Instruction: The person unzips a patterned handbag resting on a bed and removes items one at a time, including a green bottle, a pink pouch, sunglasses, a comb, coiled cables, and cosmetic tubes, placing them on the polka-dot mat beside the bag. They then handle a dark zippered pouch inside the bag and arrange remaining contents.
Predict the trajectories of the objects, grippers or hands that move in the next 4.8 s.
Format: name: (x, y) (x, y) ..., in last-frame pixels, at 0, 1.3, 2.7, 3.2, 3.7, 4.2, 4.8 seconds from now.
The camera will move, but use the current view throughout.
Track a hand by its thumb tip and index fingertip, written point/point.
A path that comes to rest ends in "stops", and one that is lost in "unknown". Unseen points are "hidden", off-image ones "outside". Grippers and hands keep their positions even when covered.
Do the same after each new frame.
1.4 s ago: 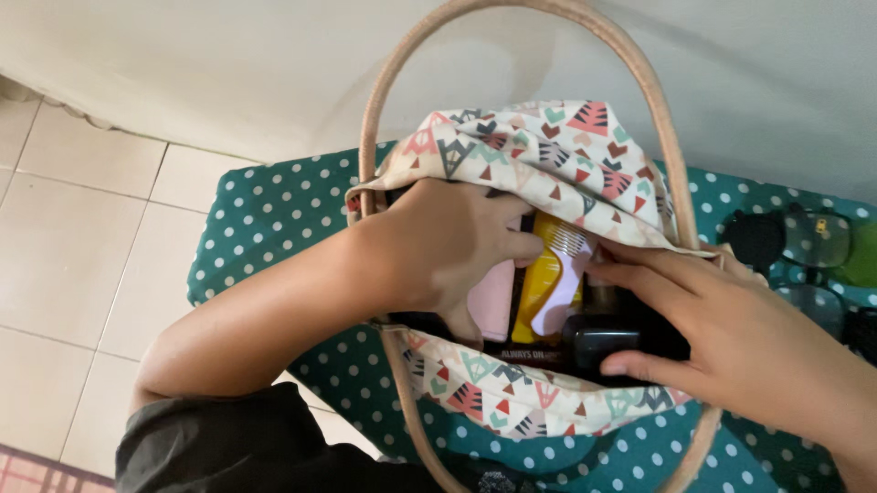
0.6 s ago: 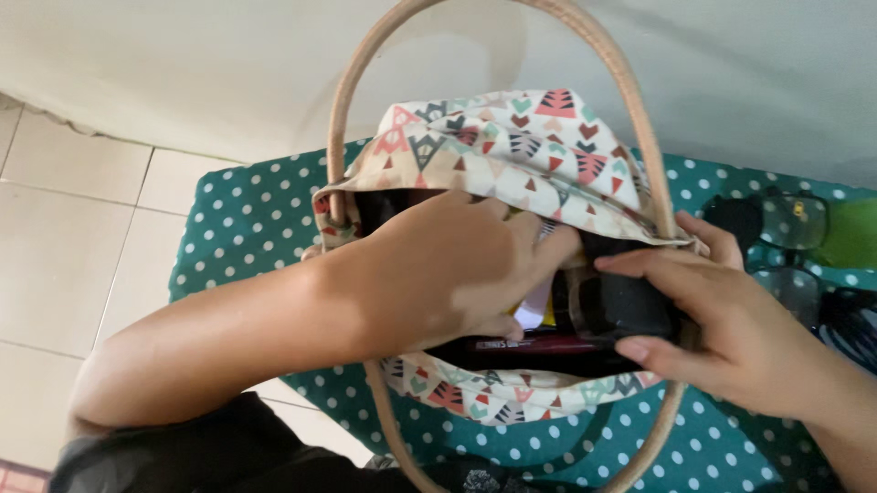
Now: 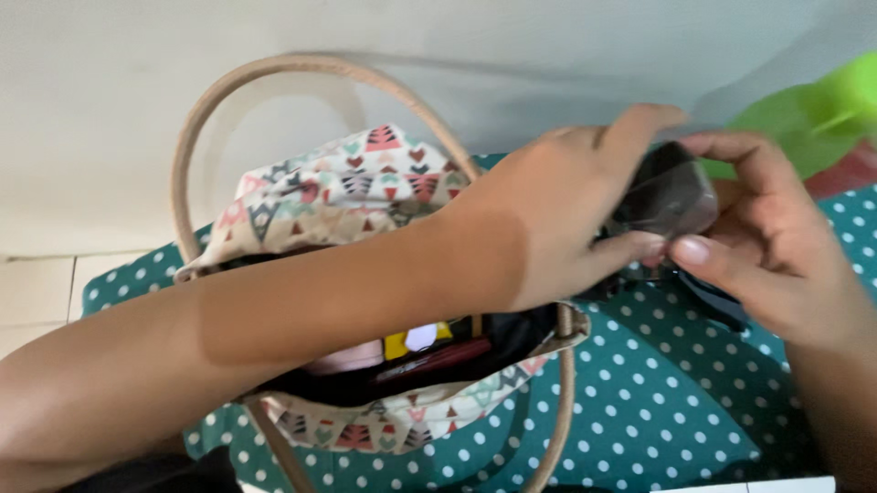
dark square perfume bottle: (665, 196) (586, 155) (571, 184) (573, 186) (601, 186) stops
pink wallet: (345, 356) (345, 356) (345, 356) (345, 356) (345, 356) (345, 356) (304, 330)
black-framed eyeglasses: hidden hidden (637, 231) (637, 251) (646, 261) (650, 253) (650, 253)
left hand: (655, 246)/(677, 110) (604, 179)/(579, 133) (562, 218)/(571, 161) (565, 219)/(572, 160) (554, 252)/(567, 172) (338, 314)/(339, 312) (294, 318)/(368, 214)
right hand: (684, 243)/(681, 152) (644, 232)/(636, 170) (656, 278)/(614, 225) (645, 282)/(607, 237) (636, 260)/(631, 235) (576, 323)/(549, 299) (431, 341)/(401, 324)

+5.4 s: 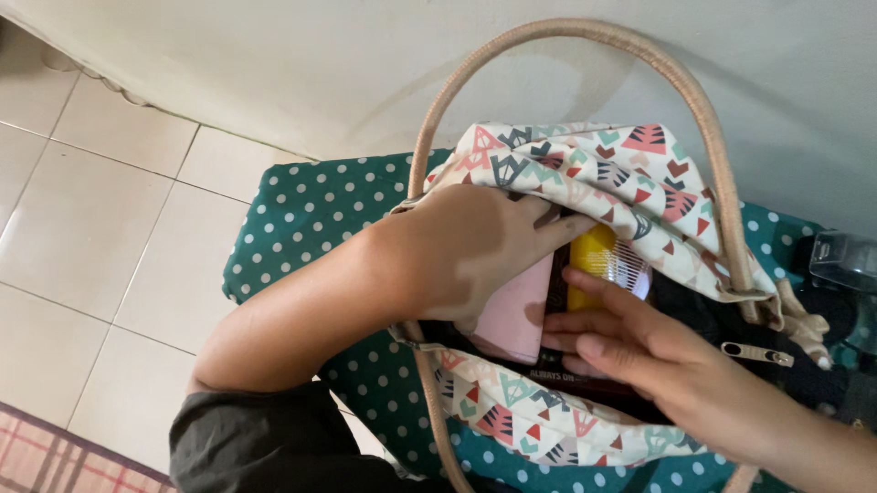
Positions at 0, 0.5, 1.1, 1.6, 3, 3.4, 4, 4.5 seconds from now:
pink wallet: (514, 308) (510, 307) (533, 303) (618, 347) outside outside (788, 483) (747, 466)
left hand: (471, 280)/(588, 214) (463, 309)/(617, 200) (469, 306)/(586, 215) (507, 357)/(610, 215) (862, 441)/(794, 357) outside/(823, 401) (718, 479)/(728, 389) (696, 461)/(736, 389)
right hand: (581, 332)/(563, 282) (553, 362)/(532, 300) (563, 308)/(549, 297) (717, 334)/(662, 331) outside outside (859, 484)/(837, 431) (829, 484)/(822, 413)

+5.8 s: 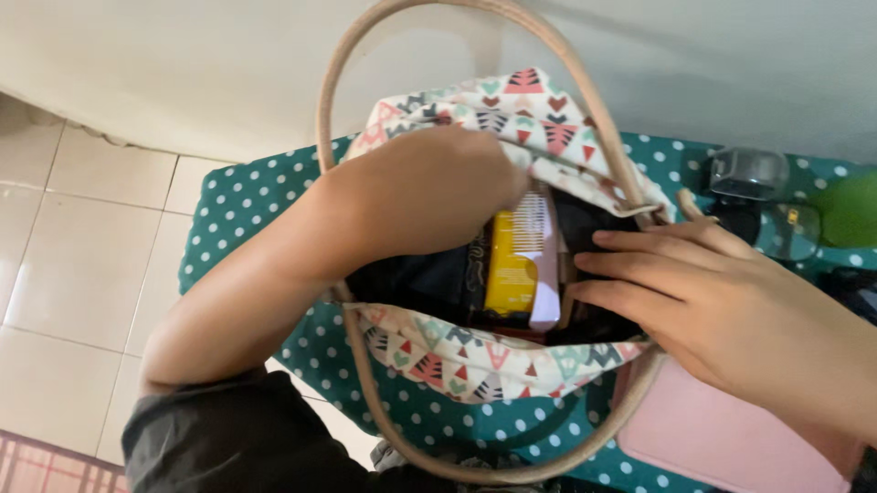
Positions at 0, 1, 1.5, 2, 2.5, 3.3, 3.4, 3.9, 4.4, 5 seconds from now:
patterned handbag: (493, 246) (478, 230) (482, 231) (487, 226) (487, 226) (487, 226) (487, 226) (487, 226) (487, 226) (472, 230)
lilac comb: (540, 256) (542, 239) (542, 240) (556, 247) (641, 223) (732, 347) (734, 344) (745, 348) (709, 356) (709, 356)
left hand: (485, 191)/(500, 184) (485, 229)/(545, 208) (474, 277)/(537, 194) (517, 215)/(517, 184) (567, 207)/(559, 194) (683, 328)/(684, 320) (691, 333)/(697, 319) (685, 355)/(713, 292) (543, 233)/(540, 214) (487, 266)/(573, 184)
right hand: (642, 334)/(586, 287) (642, 286)/(625, 282) (584, 324)/(560, 293) (580, 319)/(573, 292) (702, 255)/(708, 173) (773, 354)/(781, 355) (773, 343)/(791, 348) (771, 344)/(781, 329) (707, 311)/(666, 269) (611, 307)/(614, 286)

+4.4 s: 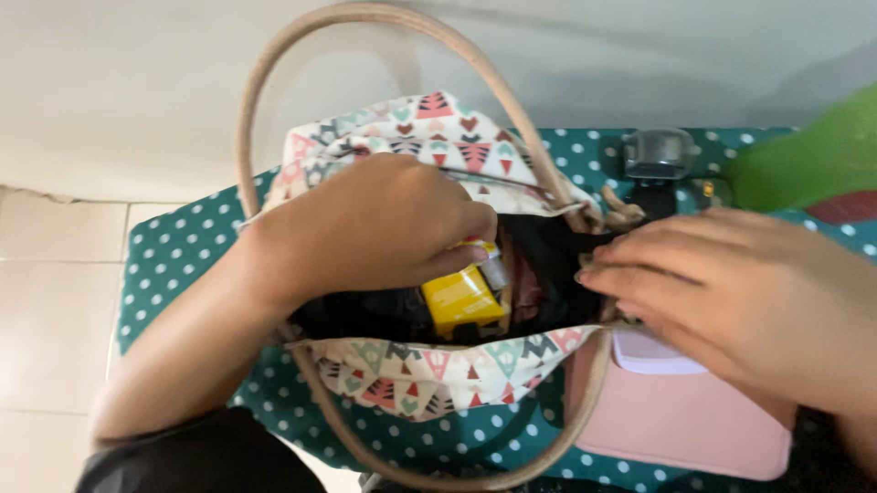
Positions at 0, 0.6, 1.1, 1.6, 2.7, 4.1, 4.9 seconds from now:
patterned handbag: (432, 260) (408, 258) (400, 261) (407, 257) (378, 262) stops
small spray bottle with white cap: (489, 267) (489, 267) (489, 267) (469, 257) (790, 191) (735, 208) (747, 216)
left hand: (470, 256)/(468, 236) (429, 291)/(498, 201) (422, 324)/(498, 202) (424, 253)/(502, 195) (759, 240)/(770, 177) (721, 230)/(767, 188) (717, 243)/(744, 181)
right hand: (640, 315)/(596, 277) (555, 317)/(556, 296) (521, 309)/(521, 271) (500, 287)/(517, 258) (816, 216)/(845, 158) (712, 248)/(732, 209) (712, 256)/(739, 197)

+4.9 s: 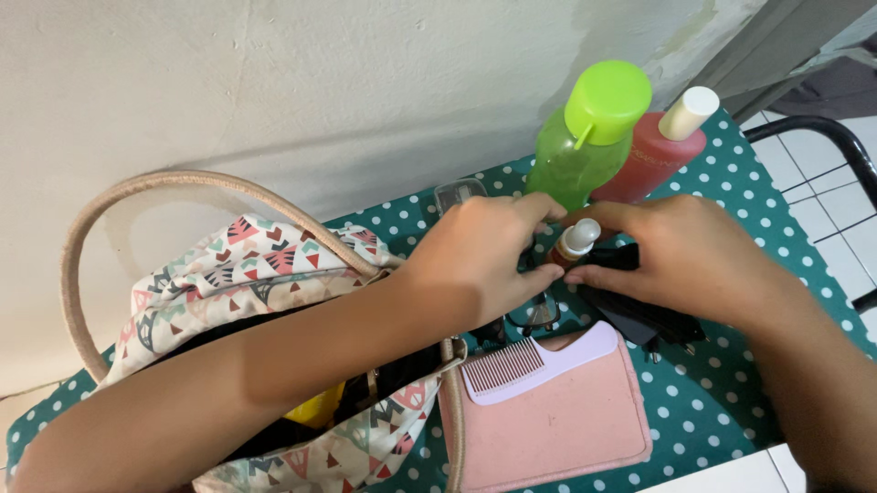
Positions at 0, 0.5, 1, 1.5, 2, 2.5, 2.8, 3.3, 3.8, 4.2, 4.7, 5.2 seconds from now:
patterned handbag: (288, 363) (288, 363) (288, 363) (304, 369) (321, 361) (324, 349) stops
small spray bottle with white cap: (573, 244) (627, 234) stops
yellow cosmetic tube: (317, 407) (317, 407) (317, 407) (317, 407) (300, 396) (328, 349) (377, 326) (536, 360) (546, 337) (539, 322) (541, 302) (350, 480)
left hand: (555, 273)/(558, 218) (351, 355)/(350, 302) (303, 349)/(299, 349) (289, 382)/(306, 288) (258, 379)/(338, 280) (282, 396)/(310, 326) (317, 396)/(354, 295) (488, 317)/(530, 279) (525, 280)/(560, 246) (529, 298)/(550, 243) (472, 329)/(506, 259) (290, 364)/(275, 368)
right hand: (571, 279)/(578, 224) (646, 259)/(639, 232) (452, 391)/(397, 377) (435, 336)/(404, 283) (443, 380)/(405, 304) (423, 360)/(436, 319) (522, 301)/(485, 256) (687, 452)/(572, 298) (616, 387)/(547, 321) (598, 358)/(551, 301) (629, 330)/(587, 275) (511, 374)/(473, 353)

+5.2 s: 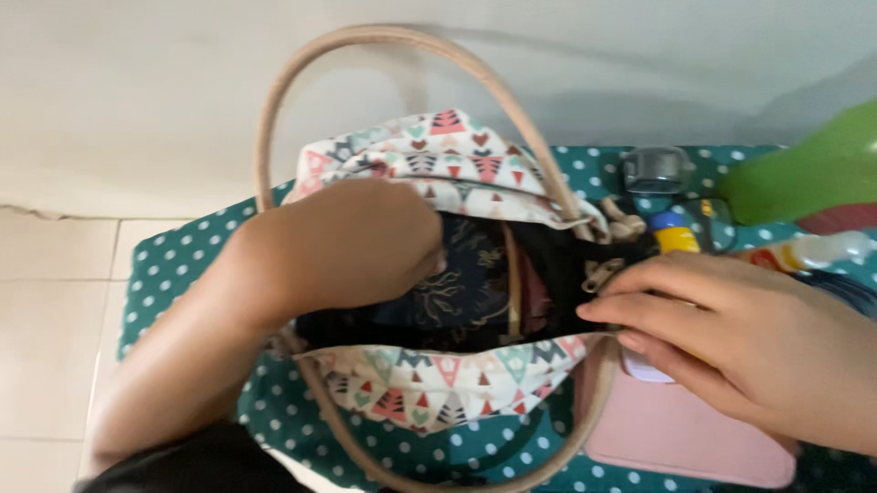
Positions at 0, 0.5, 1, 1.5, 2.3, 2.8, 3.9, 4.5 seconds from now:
patterned handbag: (438, 274) (438, 273) (438, 270) (443, 298) (443, 290) (429, 284) (417, 292) (406, 295)
small bottle with green cap and label: hidden hidden hidden hidden hidden hidden (441, 193) (517, 196)
left hand: (430, 265)/(403, 263) (409, 199)/(429, 192) (406, 210)/(423, 209) (398, 244)/(420, 215) (416, 210)/(437, 171) (358, 208)/(401, 181) (369, 216)/(417, 184) (468, 217)/(486, 152)
right hand: (643, 349)/(601, 316) (567, 297)/(531, 249) (555, 272)/(484, 209) (546, 257)/(485, 185) (505, 225)/(456, 161) (501, 202)/(479, 165) (444, 245)/(465, 175) (563, 218)/(534, 159)

